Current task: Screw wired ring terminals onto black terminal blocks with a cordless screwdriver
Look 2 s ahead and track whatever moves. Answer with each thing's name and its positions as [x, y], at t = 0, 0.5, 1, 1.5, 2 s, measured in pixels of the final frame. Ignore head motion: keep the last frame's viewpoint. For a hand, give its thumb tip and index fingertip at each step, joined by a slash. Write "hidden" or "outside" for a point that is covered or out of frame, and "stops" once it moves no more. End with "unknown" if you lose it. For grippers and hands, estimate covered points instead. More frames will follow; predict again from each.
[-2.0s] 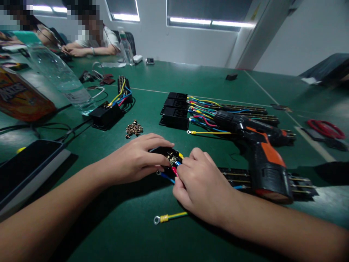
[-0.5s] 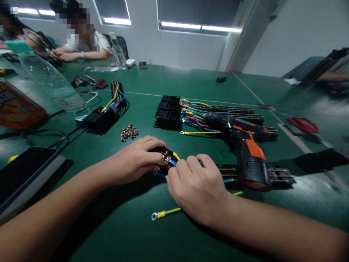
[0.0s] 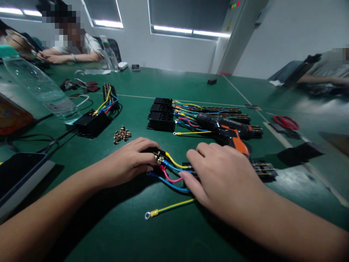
right hand: [184, 170]/[193, 168] [219, 162]/[224, 151] [231, 140]/[238, 130] [226, 140]/[233, 126] [234, 135]/[244, 123]

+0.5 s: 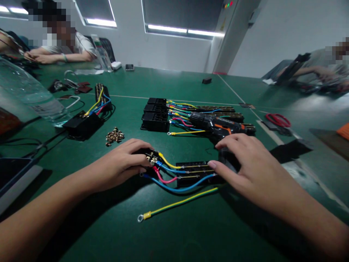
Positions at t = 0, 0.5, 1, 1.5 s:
black and orange cordless screwdriver: [224, 132] [224, 137] [224, 137] [231, 134]
right hand: [211, 161]/[216, 150] [224, 139]/[231, 129] [219, 139]/[226, 124] [226, 134]/[237, 122]

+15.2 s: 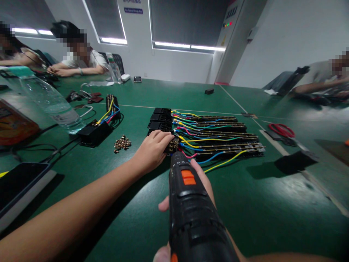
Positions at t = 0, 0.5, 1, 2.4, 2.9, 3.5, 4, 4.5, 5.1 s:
black and orange cordless screwdriver: hidden hidden [244, 201] [225, 145] stops
black terminal block with coloured wires and rail: [170, 145] [169, 145] [155, 166] [156, 162] [156, 162] [155, 163] [158, 164] stops
left hand: [166, 149]/[175, 137] [163, 151]/[174, 139] [147, 172]/[166, 161] [152, 168]/[161, 148] [152, 170]/[160, 149] [154, 171]/[160, 150] [156, 162]/[159, 156] [154, 159]/[159, 157] [154, 159]/[158, 158]

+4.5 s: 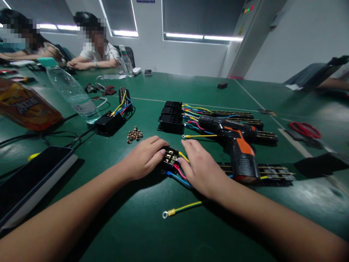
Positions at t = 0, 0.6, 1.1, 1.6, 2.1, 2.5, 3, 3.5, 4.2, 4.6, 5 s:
left hand: [165, 151]/[170, 150] [165, 151]/[169, 150] [165, 152]/[169, 147] [163, 153]/[168, 143] [134, 139]/[141, 137] [127, 141]/[130, 142] [130, 141]/[133, 142] [132, 141]/[135, 141] [131, 142]/[135, 141] [143, 141]/[141, 140] [151, 140]/[151, 141]
right hand: [181, 158]/[179, 143] [181, 156]/[182, 160] [181, 156]/[183, 161] [179, 159]/[181, 165] [180, 160]/[181, 164] [180, 161]/[181, 164] [180, 160]/[181, 164] [180, 162]/[182, 165] [180, 162]/[182, 165] [180, 161]/[181, 165] [180, 160]/[183, 167]

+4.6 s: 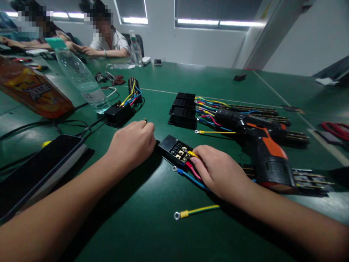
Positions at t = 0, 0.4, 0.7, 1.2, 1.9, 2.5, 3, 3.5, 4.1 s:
left hand: [154, 135]/[151, 133] [163, 134]/[162, 135] [171, 140]/[171, 139] [171, 143]/[172, 144] [172, 144]/[173, 144] [171, 143]/[173, 144] [170, 143]/[172, 144] [171, 142]/[172, 142] [174, 146]/[181, 143]

